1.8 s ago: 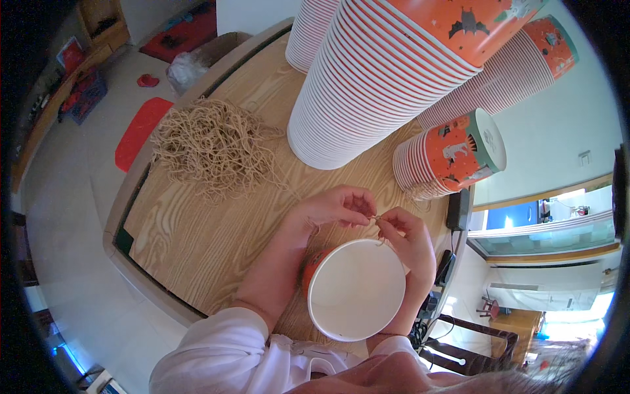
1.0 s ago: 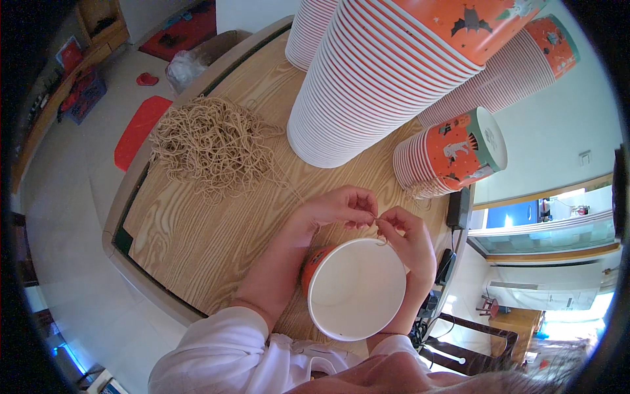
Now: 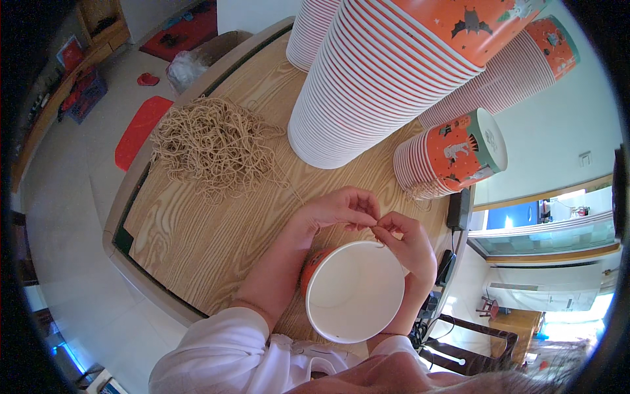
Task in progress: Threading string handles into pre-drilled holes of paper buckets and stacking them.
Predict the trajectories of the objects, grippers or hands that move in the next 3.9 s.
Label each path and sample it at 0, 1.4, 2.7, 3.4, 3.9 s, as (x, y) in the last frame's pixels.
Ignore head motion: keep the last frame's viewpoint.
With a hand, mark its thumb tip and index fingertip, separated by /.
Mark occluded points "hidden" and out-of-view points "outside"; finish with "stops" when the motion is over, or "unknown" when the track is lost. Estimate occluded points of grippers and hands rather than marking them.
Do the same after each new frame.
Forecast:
orange paper bucket with white interior: (353, 292) (354, 291) (348, 305) stops
piece of tan twine: (378, 231) (381, 222) (373, 255) stops
left hand: (372, 223)/(375, 220) (372, 213)/(374, 213) (361, 249)/(367, 248) stops
right hand: (375, 232)/(376, 228) (377, 218)/(381, 208) (376, 255)/(373, 247) (379, 265)/(379, 260) (379, 265)/(378, 259)

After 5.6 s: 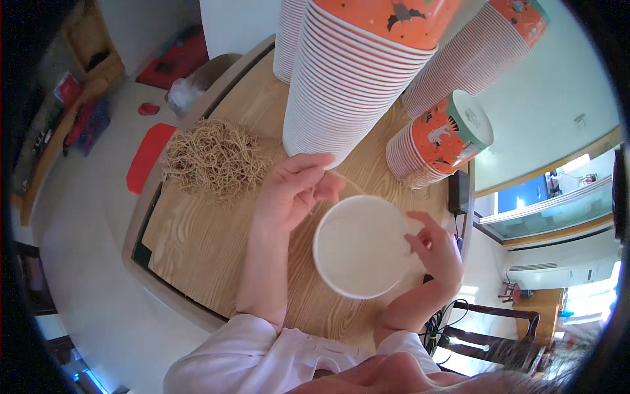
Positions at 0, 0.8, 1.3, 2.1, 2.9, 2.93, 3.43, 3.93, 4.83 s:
orange paper bucket with white interior: (362, 246) (357, 236) (357, 236) (357, 236) (357, 236) (357, 236) (356, 231) (388, 217) (339, 226)
piece of tan twine: (349, 183) (332, 214) (371, 208) (386, 213) (383, 216) (383, 216) (357, 214) (327, 251) (364, 218)
left hand: (310, 171)/(329, 158) (353, 209)/(359, 195) (367, 212)/(363, 205) (376, 219)/(380, 206) (379, 219)/(378, 212) (378, 220)/(377, 213) (370, 216)/(367, 210) (311, 241)/(299, 248) (377, 210)/(378, 205)
right hand: (412, 241)/(411, 219) (400, 232)/(406, 211) (392, 220)/(394, 213) (395, 220)/(400, 215) (386, 218)/(391, 214) (387, 216)/(392, 212) (397, 212)/(400, 207) (438, 211)/(440, 202) (400, 212)/(400, 191)

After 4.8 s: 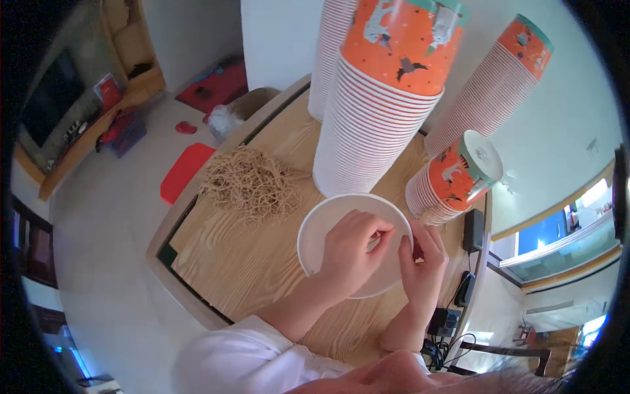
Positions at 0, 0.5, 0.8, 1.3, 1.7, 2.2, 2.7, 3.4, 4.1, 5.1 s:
orange paper bucket with white interior: (352, 244) (353, 244) (355, 244) (376, 233) (411, 224) (429, 211) (371, 233) (353, 235) (352, 226) (371, 250)
piece of tan twine: (374, 240) (375, 234) (377, 234) (376, 247) (334, 244) (313, 245) (389, 257) (376, 247) (369, 232) (388, 227)
left hand: (386, 234)/(387, 230) (388, 230)/(388, 227) (389, 230)/(389, 226) (389, 240)/(387, 238) (261, 230)/(257, 225) (181, 259)/(193, 258) (400, 247)/(400, 243) (396, 231)/(394, 226) (388, 224)/(388, 219) (379, 220)/(372, 211)
right hand: (408, 239)/(408, 220) (407, 238)/(408, 220) (408, 239)/(409, 221) (424, 234)/(426, 219) (457, 233)/(462, 222) (471, 234)/(479, 223) (425, 242)/(434, 217) (408, 243)/(415, 212) (389, 249)/(401, 218) (392, 248)/(387, 228)

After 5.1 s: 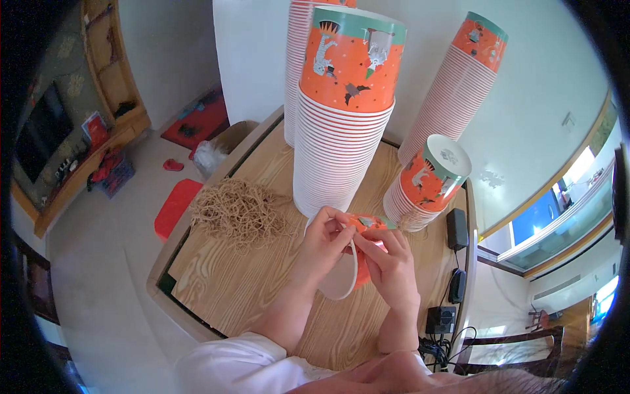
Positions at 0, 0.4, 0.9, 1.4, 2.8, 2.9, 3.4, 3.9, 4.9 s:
orange paper bucket with white interior: (346, 256) (347, 253) (328, 263) (297, 244) (344, 322) (345, 317) (340, 305) (340, 299) (340, 299)
piece of tan twine: (352, 230) (355, 232) (364, 237) (351, 237) (354, 280) (354, 280) (347, 270) (324, 291) (354, 271)
left hand: (351, 229)/(344, 222) (355, 235)/(347, 225) (365, 250)/(363, 230) (329, 238)/(332, 216) (322, 302)/(321, 296) (324, 295)/(321, 291) (333, 282)/(327, 275) (337, 273)/(331, 271) (351, 262)/(361, 258)
right hand: (368, 253)/(359, 234) (367, 252)/(369, 236) (373, 239)/(374, 235) (364, 239)/(366, 235) (349, 274)/(338, 261) (335, 270)/(323, 259) (352, 284)/(344, 280) (365, 273)/(362, 269) (371, 269)/(369, 263)

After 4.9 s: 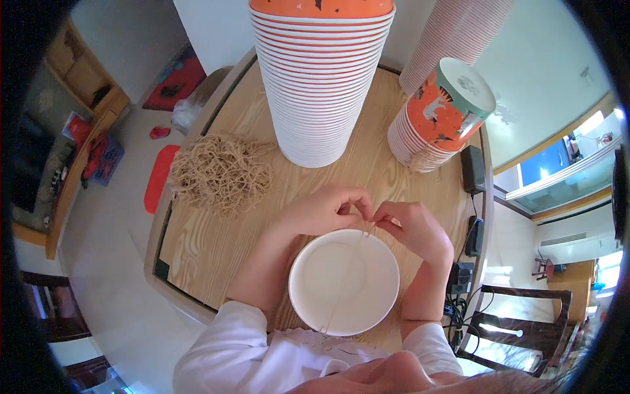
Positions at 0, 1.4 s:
piece of tan twine: (358, 246) (347, 267)
left hand: (356, 219)/(368, 215) (354, 235)/(358, 231)

